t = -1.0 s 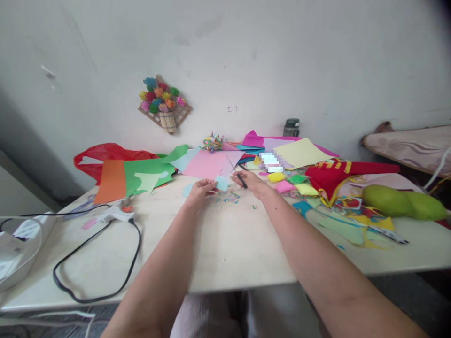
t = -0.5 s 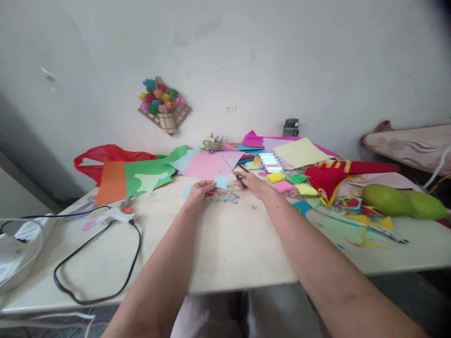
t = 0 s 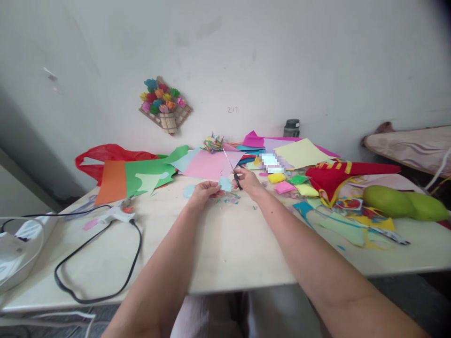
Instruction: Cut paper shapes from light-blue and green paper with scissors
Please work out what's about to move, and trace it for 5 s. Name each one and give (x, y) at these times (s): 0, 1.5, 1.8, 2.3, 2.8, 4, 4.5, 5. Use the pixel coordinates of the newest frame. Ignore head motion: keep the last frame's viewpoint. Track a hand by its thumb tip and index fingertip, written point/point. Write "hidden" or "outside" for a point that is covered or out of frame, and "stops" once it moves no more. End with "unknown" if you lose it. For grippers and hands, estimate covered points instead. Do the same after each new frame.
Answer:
black-handled scissors: (235, 175) (232, 181) (230, 185) (228, 186) (227, 187) (227, 188) (227, 187) (233, 182)
light-blue paper cutout: (225, 184) (214, 180) (212, 179) (211, 179) (210, 179) (210, 180) (209, 180) (223, 187)
left hand: (222, 187)/(220, 188) (216, 179)/(214, 181) (214, 178)/(211, 180) (212, 179)/(211, 180) (213, 180)/(211, 180) (213, 179)/(211, 180) (212, 179)/(211, 179) (228, 187)/(225, 190)
right hand: (228, 181)/(232, 174) (225, 182)/(228, 183) (222, 186)/(227, 189) (220, 189)/(225, 192) (220, 189)/(224, 192) (220, 191)/(224, 192) (221, 190)/(224, 192) (223, 186)/(229, 184)

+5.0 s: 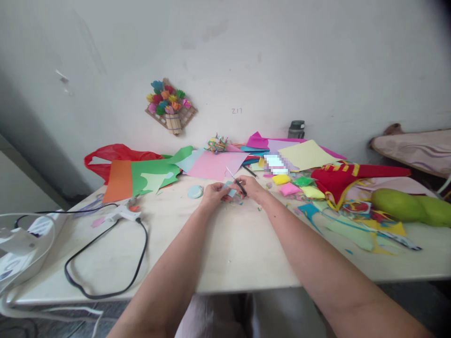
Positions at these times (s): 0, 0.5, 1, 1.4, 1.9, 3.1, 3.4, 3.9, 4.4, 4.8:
light-blue paper cutout: (228, 188) (227, 185) (227, 186) (225, 184) (228, 185) (218, 180) stops
left hand: (233, 188)/(230, 191) (229, 186)/(226, 189) (231, 188)/(228, 189) (227, 185)/(221, 188) (229, 187)/(224, 189) (219, 180)/(215, 183) stops
right hand: (228, 187)/(233, 185) (232, 186)/(236, 179) (235, 185)/(235, 176) (233, 185)/(235, 178) (232, 183)/(235, 175) (227, 185)/(230, 190) stops

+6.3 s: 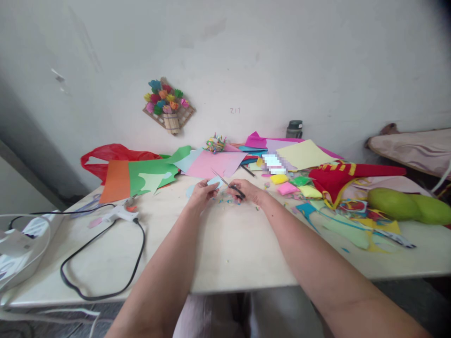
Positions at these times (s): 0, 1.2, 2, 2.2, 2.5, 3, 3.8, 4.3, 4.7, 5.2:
light-blue paper cutout: (215, 182) (213, 180) (211, 178) (213, 178) (216, 180) (216, 181) (214, 181) (212, 181) (211, 180) (191, 173)
left hand: (220, 185)/(217, 184) (216, 180)/(212, 180) (215, 179)/(209, 181) (217, 182)/(212, 184) (217, 182)/(212, 186) (218, 183)/(213, 187) (216, 181)/(212, 185) (214, 180)/(212, 182) (211, 177)/(211, 180) (187, 174)/(185, 175)
right hand: (226, 191)/(229, 192) (226, 191)/(229, 191) (225, 191)/(229, 190) (226, 190)/(230, 191) (226, 190)/(230, 191) (225, 190)/(229, 191) (225, 191)/(229, 191) (225, 191)/(228, 192) (227, 190)/(230, 191) (235, 195)/(237, 193)

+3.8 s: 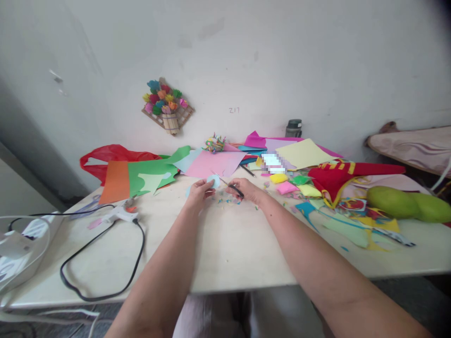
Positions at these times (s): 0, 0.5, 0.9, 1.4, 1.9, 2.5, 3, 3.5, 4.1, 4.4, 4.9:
black-handled scissors: (231, 186) (231, 187) (233, 187) (231, 190) (227, 196) stops
light-blue paper cutout: (214, 181) (211, 181) (210, 180) (190, 173) (182, 173) (174, 181) (176, 181) (177, 182) (179, 181) stops
left hand: (215, 181)/(211, 185) (213, 180)/(212, 182) (210, 177)/(211, 180) (186, 174)/(184, 175) (179, 174)/(177, 176) (172, 182)/(170, 183) (173, 184)/(173, 183) (174, 184)/(173, 184) (177, 185)/(176, 184) stops
right hand: (224, 191)/(229, 190) (224, 191)/(228, 191) (226, 190)/(229, 191) (234, 195)/(236, 193) (219, 192)/(218, 191) (195, 193)/(193, 194) (196, 193)/(193, 195) (195, 195)/(196, 195) (194, 191)/(194, 192) (196, 190)/(191, 186) (196, 192)/(194, 192)

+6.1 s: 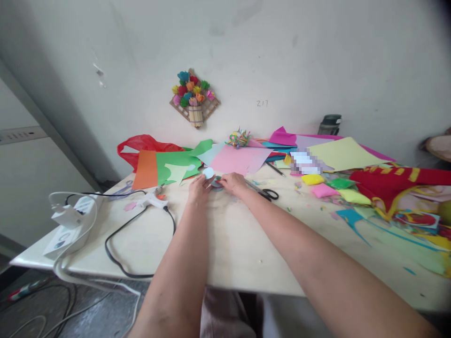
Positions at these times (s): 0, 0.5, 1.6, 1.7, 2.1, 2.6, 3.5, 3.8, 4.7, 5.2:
light-blue paper cutout: (209, 173) (208, 172) (208, 172) (208, 172) (208, 171) (207, 170) (230, 181) hidden hidden hidden
pink paper circle: hidden hidden (217, 180) (217, 180) (218, 180) (219, 174) (233, 175) stops
left hand: (207, 175)/(205, 174) (205, 175)/(205, 173) (206, 175)/(204, 174) (206, 175)/(204, 174) (206, 174)/(205, 173) (205, 171)/(204, 171) (230, 176)/(226, 176) (229, 175)/(228, 176) (233, 177)/(229, 182) (234, 177)/(229, 181)
right hand: (219, 181)/(221, 182) (221, 185)/(218, 185) (215, 182)/(216, 184) (215, 181)/(217, 183) (218, 178)/(218, 179) (222, 170)/(223, 173) (236, 171)/(239, 174) (235, 173)/(239, 174) (233, 171)/(236, 176) (234, 172)/(237, 176)

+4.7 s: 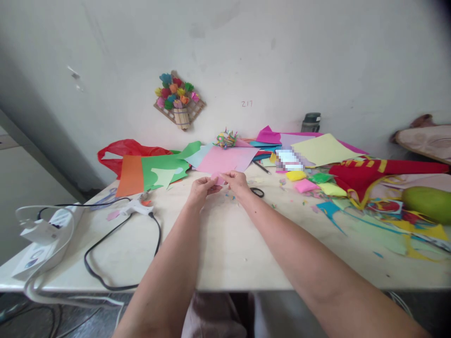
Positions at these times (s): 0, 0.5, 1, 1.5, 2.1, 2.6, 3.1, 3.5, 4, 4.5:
light-blue paper cutout: hidden hidden hidden (221, 183) (218, 178) (215, 174) (217, 177) (215, 179) hidden hidden
pink paper circle: (218, 179) (218, 178) (219, 179) (220, 178) (227, 173) (228, 173) (229, 173) (222, 178) (222, 184) (219, 178)
left hand: (218, 179)/(215, 183) (219, 179)/(215, 183) (219, 179)/(216, 183) (221, 181)/(216, 185) (217, 181)/(217, 182) (213, 178)/(213, 171) (216, 180)/(212, 171) (217, 182)/(215, 177) (221, 181)/(218, 184) (220, 179)/(217, 183)
right hand: (219, 173)/(222, 178) (219, 174)/(222, 178) (221, 172)/(223, 179) (221, 172)/(223, 180) (230, 165)/(229, 170) (229, 170)/(231, 166) (232, 167)/(231, 169) (224, 171)/(224, 174) (219, 175)/(221, 176) (221, 173)/(224, 178)

